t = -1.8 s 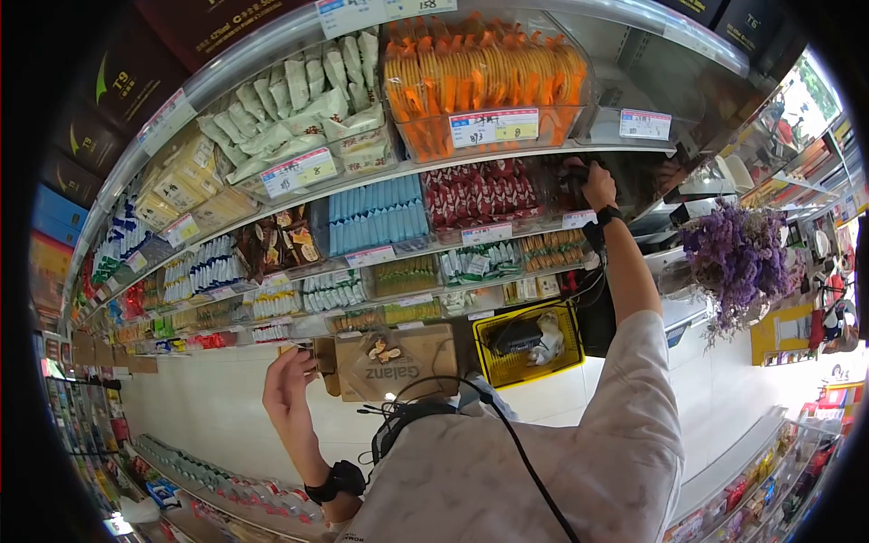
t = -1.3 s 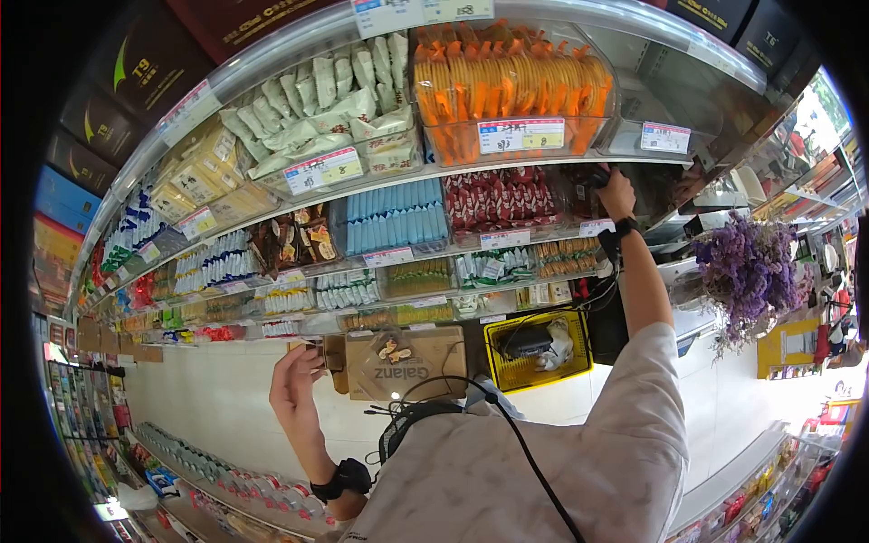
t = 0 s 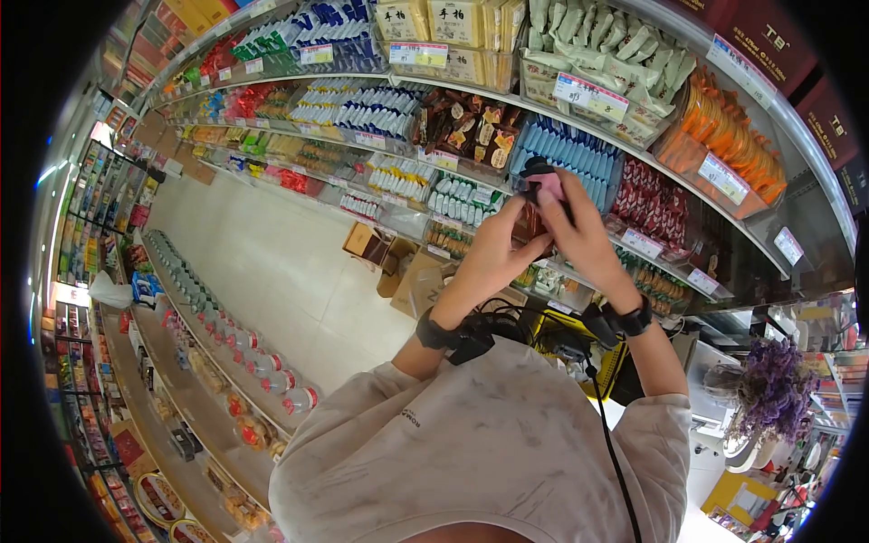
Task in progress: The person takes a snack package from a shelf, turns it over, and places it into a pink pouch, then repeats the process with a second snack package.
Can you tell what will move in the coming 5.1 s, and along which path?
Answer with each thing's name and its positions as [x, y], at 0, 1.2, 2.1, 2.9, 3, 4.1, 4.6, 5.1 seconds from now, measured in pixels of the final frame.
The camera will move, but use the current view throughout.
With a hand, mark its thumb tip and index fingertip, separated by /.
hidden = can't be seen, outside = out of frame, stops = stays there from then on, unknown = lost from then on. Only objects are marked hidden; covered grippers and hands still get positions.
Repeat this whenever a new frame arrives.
pink cloth with black trim: [542, 182] [566, 209] [517, 215] [563, 304] [565, 310] [705, 238] [697, 229] [696, 225]
brown snack package: [530, 225] [533, 193] [475, 207] [453, 285] [457, 284] hidden hidden hidden
left hand: [546, 241]/[539, 203] [543, 230]/[531, 178] [466, 207]/[467, 189] [454, 288]/[452, 287] [457, 287]/[455, 285] [482, 240]/[483, 237] stops
right hand: [546, 196]/[549, 167] [567, 200]/[550, 207] [503, 228]/[504, 217] [556, 307]/[558, 308] [559, 312]/[561, 313] [694, 237]/[699, 234] [690, 235]/[695, 229] [688, 231]/[696, 230]

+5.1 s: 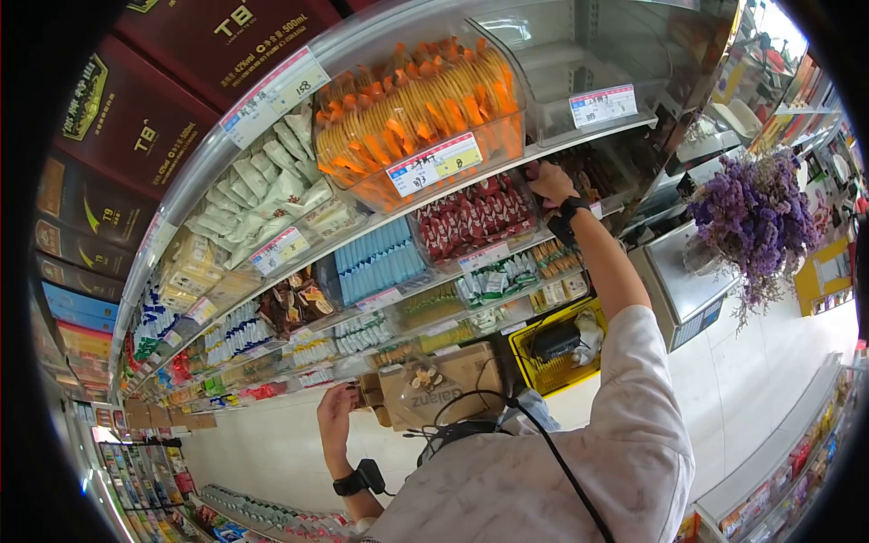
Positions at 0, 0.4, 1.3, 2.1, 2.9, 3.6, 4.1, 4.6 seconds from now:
pink cloth with black trim: [532, 171] [549, 168] [290, 417] [310, 414] [343, 420] [324, 371] [323, 359] [322, 392]
brown snack package: hidden hidden [312, 420] [275, 401] [313, 429] [302, 401] [296, 395] [289, 410]
left hand: [345, 393]/[348, 385] [337, 396]/[338, 386] [338, 408]/[311, 383] [272, 413]/[262, 389] [308, 444]/[287, 416] [279, 413]/[275, 392] [272, 420]/[271, 398] [271, 426]/[273, 410]
right hand: [529, 185]/[538, 174] [538, 181]/[551, 162] [299, 423]/[280, 402] [291, 411]/[291, 388] [313, 424]/[322, 394] [305, 372]/[314, 359] [311, 362]/[311, 346] [315, 397]/[322, 389]

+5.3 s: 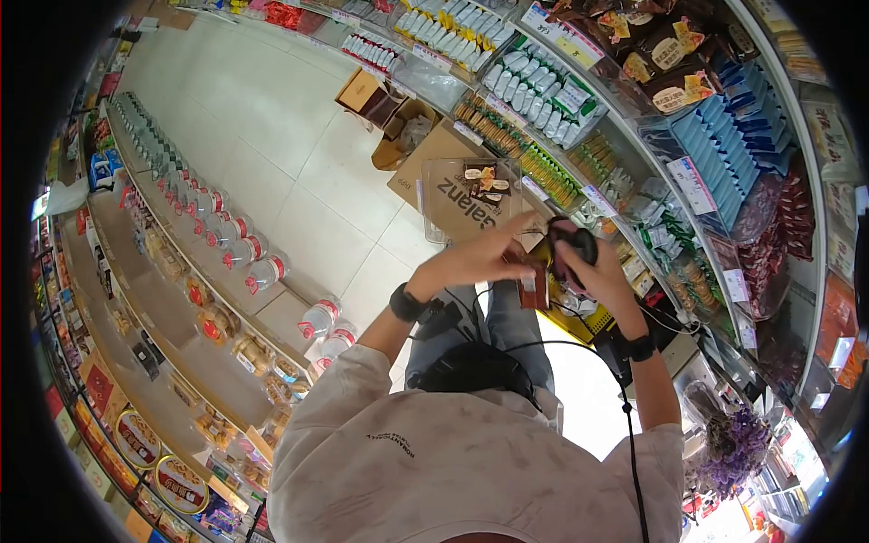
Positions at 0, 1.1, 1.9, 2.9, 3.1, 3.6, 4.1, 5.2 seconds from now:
pink cloth with black trim: [572, 251] [782, 380] [759, 297] [807, 373] [782, 391] [814, 358] [778, 369] [778, 378]
brown snack package: hidden hidden hidden [754, 368] [720, 368] [760, 379] [770, 351] [772, 373]
left hand: [527, 266]/[531, 213] [613, 213]/[609, 208] [671, 261]/[662, 244] [721, 416]/[765, 332] [718, 390]/[750, 342] [736, 406]/[776, 351] [738, 357]/[775, 320] [769, 380]/[782, 349]
right hand: [564, 247]/[563, 252] [778, 376]/[775, 372] [754, 301]/[768, 293] [790, 387]/[812, 356] [758, 404]/[802, 378] [817, 371]/[820, 343] [776, 378]/[781, 356] [772, 388]/[780, 366]

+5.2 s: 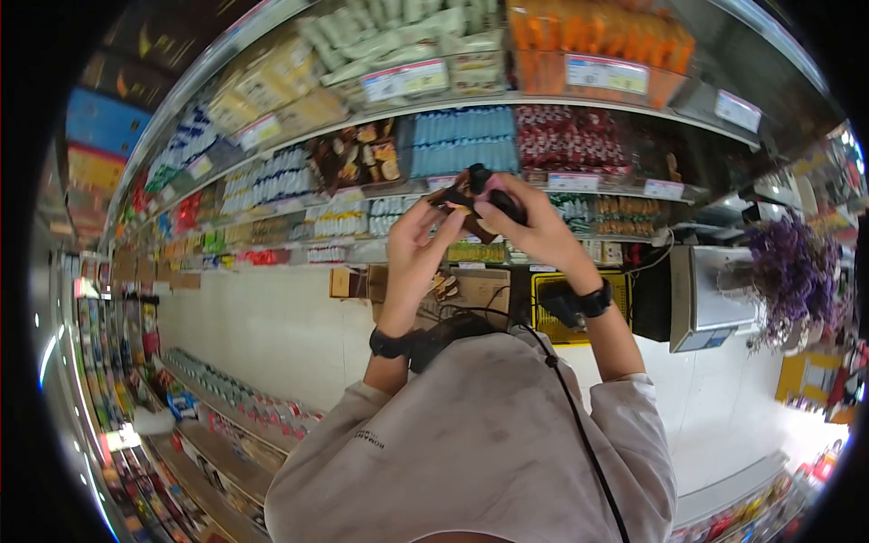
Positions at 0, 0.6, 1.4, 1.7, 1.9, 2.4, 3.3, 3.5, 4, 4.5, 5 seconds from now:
pink cloth with black trim: [497, 198] [394, 223] [370, 254] [418, 243] [461, 244] [521, 237] [673, 152] [668, 149] [672, 147] [641, 146] [638, 143]
brown snack package: [462, 210] [349, 231] [343, 258] [398, 286] [428, 302] hidden hidden hidden hidden hidden hidden
left hand: [458, 216]/[456, 193] [335, 244]/[334, 227] [335, 268]/[339, 257] [390, 288]/[394, 285] [421, 299]/[422, 299] [423, 270]/[431, 267] [382, 268]/[386, 261] [381, 270]/[385, 263] [380, 267]/[384, 259] [388, 262]/[392, 254] [389, 265]/[392, 257]
right hand: [484, 211]/[484, 195] [382, 208]/[391, 216] [358, 265]/[369, 256] [411, 250]/[417, 245] [455, 243]/[460, 238] [511, 245]/[520, 237] [670, 155]/[684, 151] [667, 155]/[682, 148] [664, 160]/[678, 141] [633, 161]/[645, 150] [636, 156]/[640, 152]

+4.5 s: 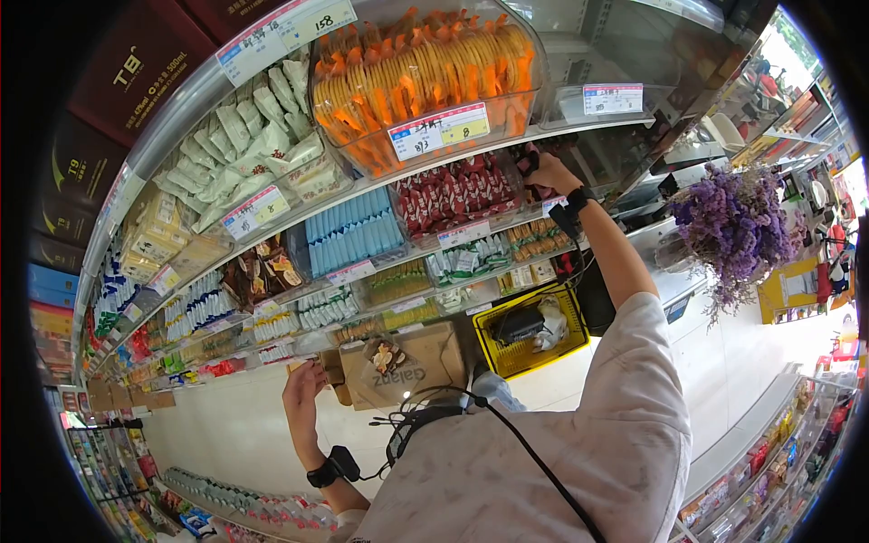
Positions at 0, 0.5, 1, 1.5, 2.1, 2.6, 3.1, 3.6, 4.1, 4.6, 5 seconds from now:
pink cloth with black trim: [530, 166] [525, 164] [548, 171] [324, 346] [291, 371] [293, 343] [292, 365] [273, 369] [295, 363] [261, 354] [282, 373]
brown snack package: hidden hidden [520, 177] [306, 371] [272, 376] [281, 370] [273, 379] [267, 384] [268, 374] [278, 376] [254, 383]
left hand: [309, 373]/[312, 362] [310, 376]/[313, 365] [307, 382]/[309, 368] [315, 382]/[303, 359] [279, 388]/[253, 365] [284, 389]/[260, 361] [293, 387]/[247, 366] [300, 391]/[245, 359] [292, 381]/[244, 362] [298, 394]/[268, 365] [253, 401]/[246, 380]
right hand: [524, 185]/[535, 168] [526, 179]/[531, 171] [525, 175]/[536, 175] [314, 368]/[309, 331] [270, 369]/[275, 348] [283, 339]/[275, 323] [275, 355]/[287, 359] [301, 372]/[249, 366] [283, 344]/[283, 341] [257, 365]/[273, 356] [262, 382]/[289, 377]

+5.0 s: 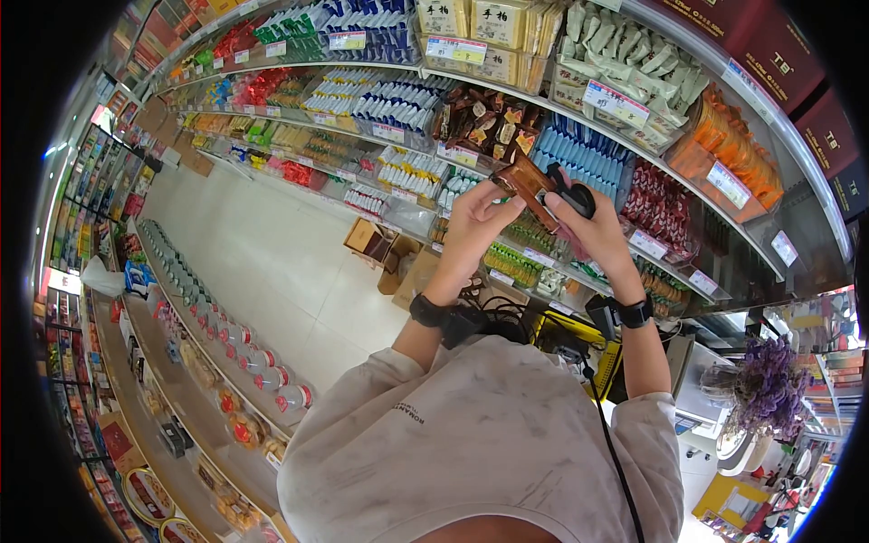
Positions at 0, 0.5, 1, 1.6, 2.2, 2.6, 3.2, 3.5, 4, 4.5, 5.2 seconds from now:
pink cloth with black trim: [573, 206] [552, 193] [502, 225] [547, 256] [650, 256] [711, 249] [698, 244] [719, 251] [612, 216] [582, 192] [571, 197]
brown snack package: [531, 190] [514, 174] [466, 219] [453, 287] hidden hidden hidden hidden hidden hidden hidden
brown snack package: hidden hidden hidden hidden hidden hidden hidden hidden [588, 228] [550, 219] [536, 204]
left hand: [521, 200]/[521, 181] [491, 181]/[497, 171] [451, 208]/[463, 204] [447, 279]/[446, 279] [473, 256]/[473, 258] [477, 242]/[476, 241] [470, 218]/[469, 217] [505, 215]/[505, 208] [586, 256]/[578, 195] [544, 231]/[536, 182] [526, 210]/[518, 181]
right hand: [552, 195]/[560, 214] [534, 205]/[536, 192] [487, 223]/[495, 233] [538, 253]/[540, 260] [641, 258]/[639, 260] [703, 251]/[714, 251] [692, 248]/[700, 243] [716, 251]/[732, 244] [592, 233]/[610, 199] [565, 193]/[571, 184] [576, 177]/[559, 190]

